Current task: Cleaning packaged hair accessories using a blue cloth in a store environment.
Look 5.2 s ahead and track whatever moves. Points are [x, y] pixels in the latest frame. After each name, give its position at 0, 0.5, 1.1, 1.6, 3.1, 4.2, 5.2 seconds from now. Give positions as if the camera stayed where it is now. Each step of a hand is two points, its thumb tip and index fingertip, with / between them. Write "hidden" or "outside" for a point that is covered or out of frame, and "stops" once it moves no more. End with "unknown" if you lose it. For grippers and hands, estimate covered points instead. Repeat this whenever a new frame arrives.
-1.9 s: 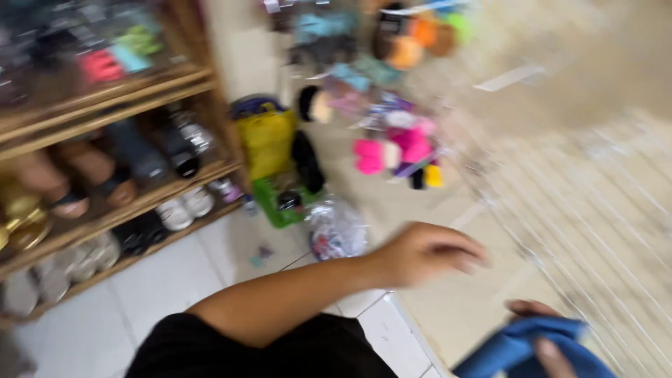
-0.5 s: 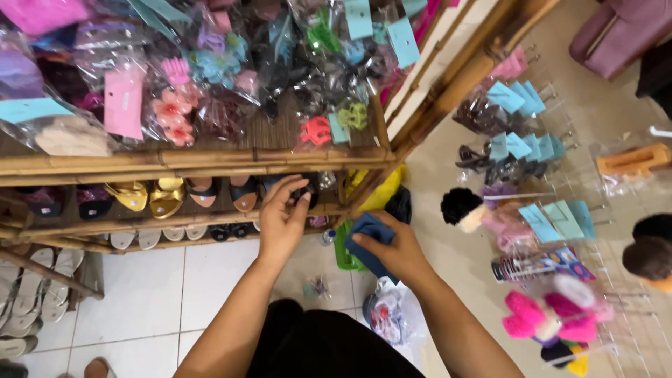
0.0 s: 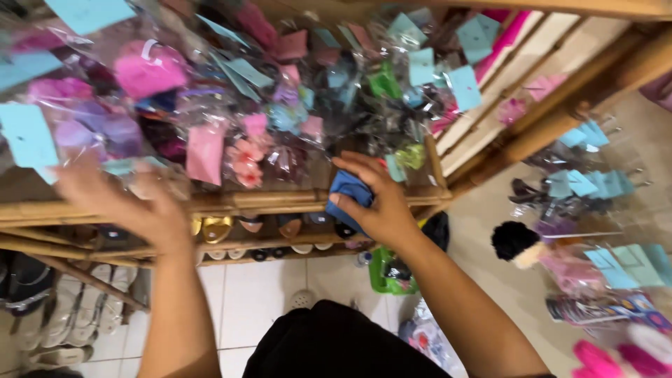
blue cloth: [349, 197] [236, 70] [303, 43] [340, 63] [359, 133] [423, 182] [504, 374]
clear packet of dark and blue hair clips with light blue tag: hidden hidden [262, 49] hidden [333, 104] [390, 145] [411, 310]
left hand: [141, 162]/[84, 151] [36, 67]/outside [58, 67]/outside [47, 82]/outside [72, 146]/[34, 150] [209, 172]/[158, 144] [415, 293]/[421, 298]
right hand: [334, 200]/[336, 159] [215, 86]/[229, 18] [281, 46]/[293, 38] [335, 35]/[349, 37] [343, 104]/[354, 105] [427, 148]/[429, 150] [498, 363]/[510, 352]

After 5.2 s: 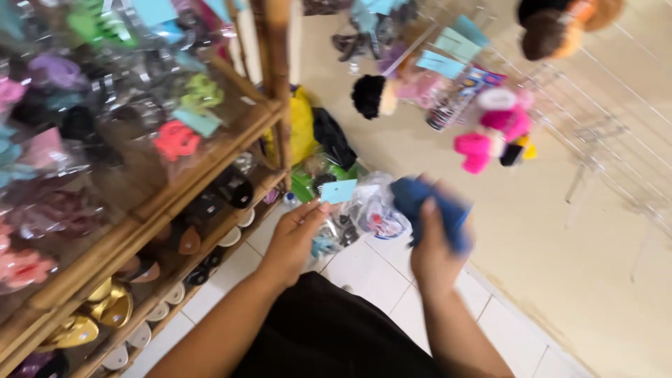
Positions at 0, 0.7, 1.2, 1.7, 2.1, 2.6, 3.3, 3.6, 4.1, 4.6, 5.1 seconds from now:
blue cloth: [430, 208] [521, 289] [559, 295] [548, 273] [527, 247] [515, 268] [558, 255] [530, 240] [534, 234] [528, 258] [482, 243]
clear packet of dark and blue hair clips with light blue tag: [336, 223] [476, 300] [497, 304] [510, 238] [516, 214] [522, 205] [501, 241] [487, 244] [465, 247] [475, 244] [470, 229]
left hand: [326, 208]/[337, 205] [480, 286]/[488, 278] [502, 291]/[506, 277] [504, 238]/[516, 240] [515, 201]/[527, 207] [506, 170]/[520, 170] [499, 226]/[511, 226] [480, 236]/[491, 233] [466, 230]/[477, 223] [477, 221]/[479, 220] [474, 216]/[481, 194]
right hand: [421, 204]/[425, 187] [496, 297]/[502, 274] [546, 294]/[557, 269] [525, 276]/[548, 248] [505, 267]/[509, 242] [507, 277]/[507, 254] [554, 248]/[558, 229] [510, 255]/[518, 229] [512, 249]/[523, 218] [503, 253]/[504, 239] [476, 247]/[471, 234]

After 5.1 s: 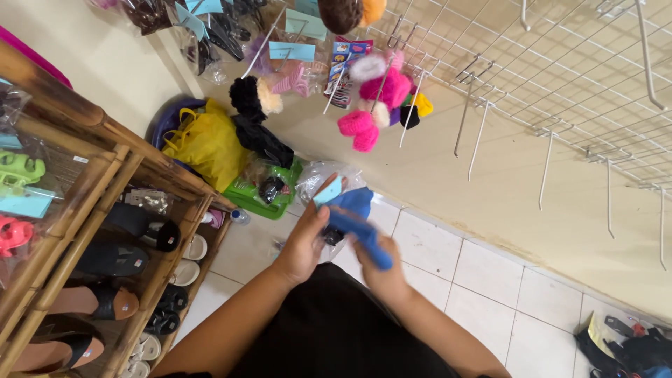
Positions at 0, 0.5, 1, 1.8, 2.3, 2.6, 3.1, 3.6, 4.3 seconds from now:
blue cloth: [359, 223] [353, 203] [372, 206] [384, 218] [396, 235] [385, 238] [362, 212] [330, 184] [355, 183]
clear packet of dark and blue hair clips with light blue tag: [332, 218] [336, 237] [343, 231] [349, 222] [353, 221] [355, 228] [349, 246] [314, 217] [309, 196]
left hand: [323, 208]/[338, 179] [323, 215]/[348, 206] [324, 205]/[353, 199] [337, 195]/[356, 178] [327, 199]/[349, 185] [327, 211]/[355, 198] [337, 223]/[358, 216] [298, 190]/[325, 180] [282, 181]/[309, 154]
right hand: [353, 230]/[349, 217] [345, 217]/[337, 192] [359, 212]/[358, 186] [383, 243]/[375, 224] [394, 256]/[391, 247] [390, 263]/[379, 252] [358, 225]/[351, 199] [329, 199]/[322, 178] [357, 183]/[347, 156]

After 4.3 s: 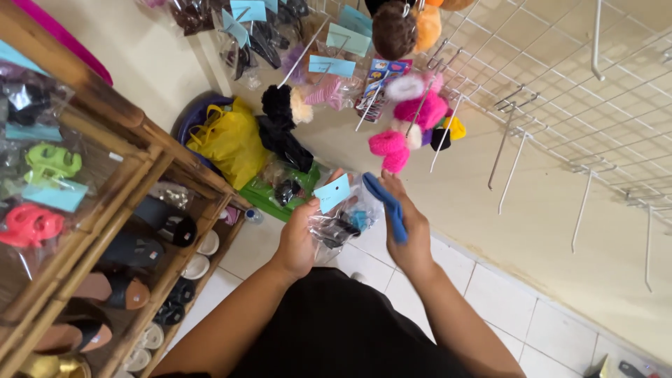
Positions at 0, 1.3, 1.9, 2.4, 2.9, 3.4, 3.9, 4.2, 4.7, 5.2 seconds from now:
blue cloth: [387, 207] [452, 255] [415, 243] [410, 239] [406, 236] [428, 220] [496, 222] [566, 261] outside outside
clear packet of dark and blue hair clips with light blue tag: [340, 217] [424, 244] [414, 213] [410, 201] [406, 196] [403, 199] [454, 235] [529, 257] outside outside
left hand: [316, 201]/[344, 174] [412, 224]/[417, 195] [403, 217]/[414, 207] [394, 207]/[410, 202] [389, 206]/[398, 193] [400, 191]/[416, 195] [450, 204]/[464, 214] [528, 216]/[539, 235] outside outside
right hand: [390, 207]/[382, 179] [448, 263]/[426, 238] [413, 254]/[404, 231] [408, 247]/[398, 226] [406, 242]/[396, 224] [431, 222]/[435, 200] [496, 226]/[506, 190] [554, 252]/[561, 227] outside outside

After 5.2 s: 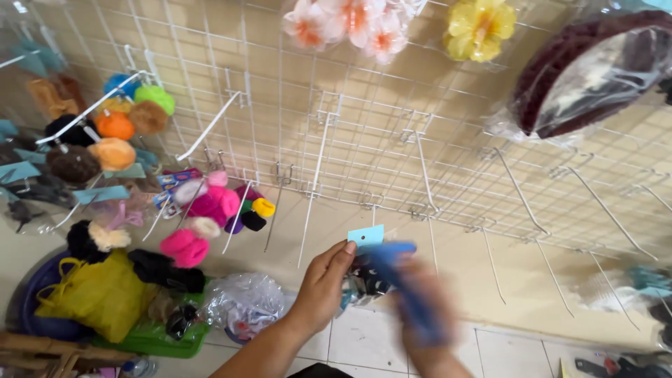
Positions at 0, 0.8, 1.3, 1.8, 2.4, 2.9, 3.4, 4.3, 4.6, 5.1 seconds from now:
blue cloth: [404, 286] [370, 276] [629, 325] outside outside outside outside outside [631, 181] [398, 245]
clear packet of dark and blue hair clips with light blue tag: [364, 269] [329, 294] [534, 317] [671, 284] outside outside outside outside hidden hidden
left hand: [350, 250]/[371, 249] [321, 261]/[346, 272] [532, 274]/[558, 289] outside outside outside outside outside outside [338, 303]/[326, 259]
right hand: [423, 283]/[434, 263] [367, 269]/[368, 244] [630, 329]/[579, 288] outside outside outside outside outside unknown

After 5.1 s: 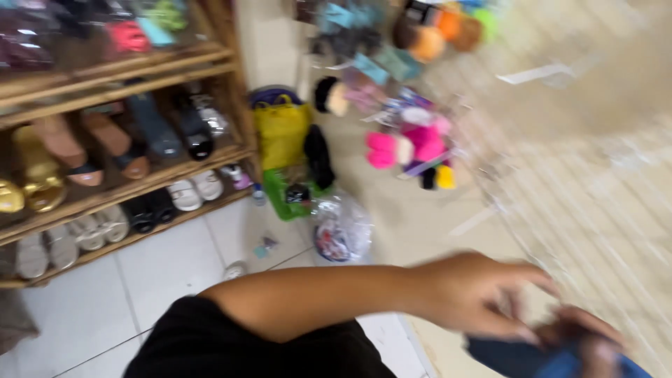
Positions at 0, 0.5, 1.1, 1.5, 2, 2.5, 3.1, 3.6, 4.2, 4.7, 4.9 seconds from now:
blue cloth: [546, 359] [309, 193] [222, 137] [220, 136] [229, 142] [252, 136] [269, 120] [264, 122] [277, 119] [282, 123] [261, 131]
clear packet of dark hair clips with mint green tag: hidden hidden hidden hidden hidden hidden [247, 116] [259, 138] [266, 150] [262, 142] [258, 138]
left hand: [523, 337]/[551, 298] [217, 134]/[223, 125] [69, 5]/outside unknown
right hand: [607, 342]/[582, 313] [339, 153]/[321, 158] [223, 118]/[227, 118] [222, 118]/[226, 119] [232, 123]/[236, 125] [259, 121]/[260, 124] [263, 131]/[260, 118] [257, 134]/[253, 117] [270, 126]/[268, 107] [272, 126]/[274, 113] [249, 150]/[246, 133]

